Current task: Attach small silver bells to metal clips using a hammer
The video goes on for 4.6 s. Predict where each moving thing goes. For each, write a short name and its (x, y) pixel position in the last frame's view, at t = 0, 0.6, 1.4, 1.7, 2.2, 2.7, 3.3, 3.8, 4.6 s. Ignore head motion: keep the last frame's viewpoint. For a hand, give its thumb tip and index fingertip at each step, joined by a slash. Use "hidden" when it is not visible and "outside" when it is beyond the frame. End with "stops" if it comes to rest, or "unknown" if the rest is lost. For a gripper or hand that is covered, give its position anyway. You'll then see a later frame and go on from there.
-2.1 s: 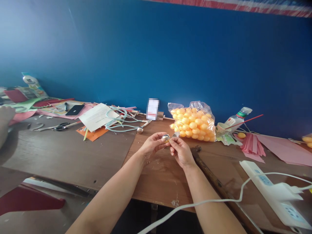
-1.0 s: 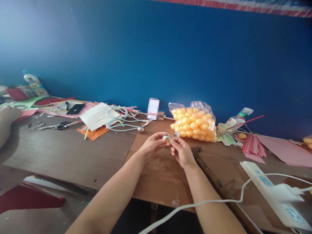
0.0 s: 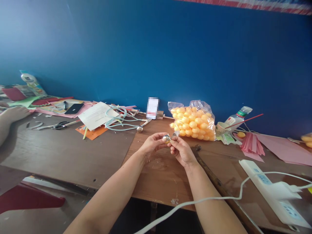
small yellow ball with silver metal decorations: (167, 138) (166, 139) (166, 139) (166, 139) (163, 135) (161, 136) (163, 135) (163, 136) (159, 133)
claw hammer with wooden handle: (214, 179) (214, 179) (214, 179) (214, 179) (214, 179) (213, 175) (209, 182) (184, 180) (202, 175)
left hand: (166, 139)/(167, 135) (167, 140)/(168, 135) (167, 140)/(168, 135) (167, 140)/(167, 135) (161, 133)/(163, 132) (163, 134)/(163, 133) (161, 133)/(162, 132) (163, 134)/(164, 133) (158, 131)/(159, 130)
right hand: (171, 140)/(172, 139) (171, 141)/(172, 140) (170, 139)/(171, 141) (170, 139)/(171, 140) (182, 132)/(181, 137) (209, 170)/(213, 165) (202, 174)/(200, 174) (178, 166)/(175, 167) (196, 171)/(198, 168)

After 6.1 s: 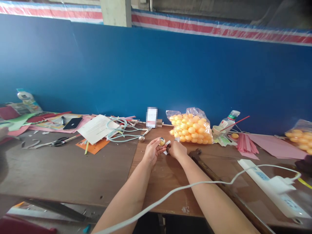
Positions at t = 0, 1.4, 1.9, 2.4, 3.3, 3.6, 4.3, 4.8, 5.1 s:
right hand: (167, 147)/(168, 149) (167, 147)/(166, 150) (171, 142)/(169, 145) (173, 138)/(172, 140) (171, 139)/(170, 140) (170, 144)/(170, 143) stops

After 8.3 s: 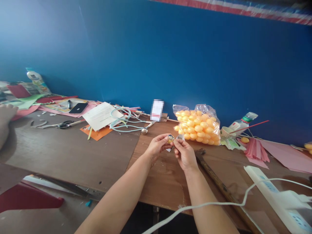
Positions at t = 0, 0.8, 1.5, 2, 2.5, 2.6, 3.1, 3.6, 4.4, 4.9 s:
claw hammer with wooden handle: (216, 181) (216, 181) (216, 181) (216, 181) (216, 181) (216, 181) (216, 181) (216, 181) (214, 181) (196, 181)
right hand: (175, 141)/(174, 141) (175, 141)/(174, 142) (175, 142)/(175, 142) (174, 142)/(176, 143) (174, 142)/(176, 143) (174, 142)/(176, 143) (173, 141)/(175, 144) (183, 138)/(182, 140) (206, 170)/(204, 174) (189, 167)/(185, 168)

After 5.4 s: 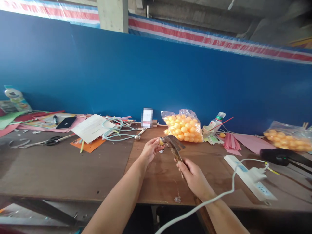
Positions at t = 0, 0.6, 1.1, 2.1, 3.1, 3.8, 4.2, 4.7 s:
claw hammer with wooden handle: (186, 172) (204, 172) stops
left hand: (160, 140)/(161, 139) (154, 137)/(155, 138) (153, 138)/(154, 138) (153, 138)/(155, 137) (157, 141)/(157, 138) (160, 141)/(159, 138) stops
right hand: (178, 161)/(175, 164) (199, 167)/(199, 166) (178, 151)/(175, 151) (165, 143)/(165, 145) (166, 140)/(166, 142) (165, 142)/(164, 142) stops

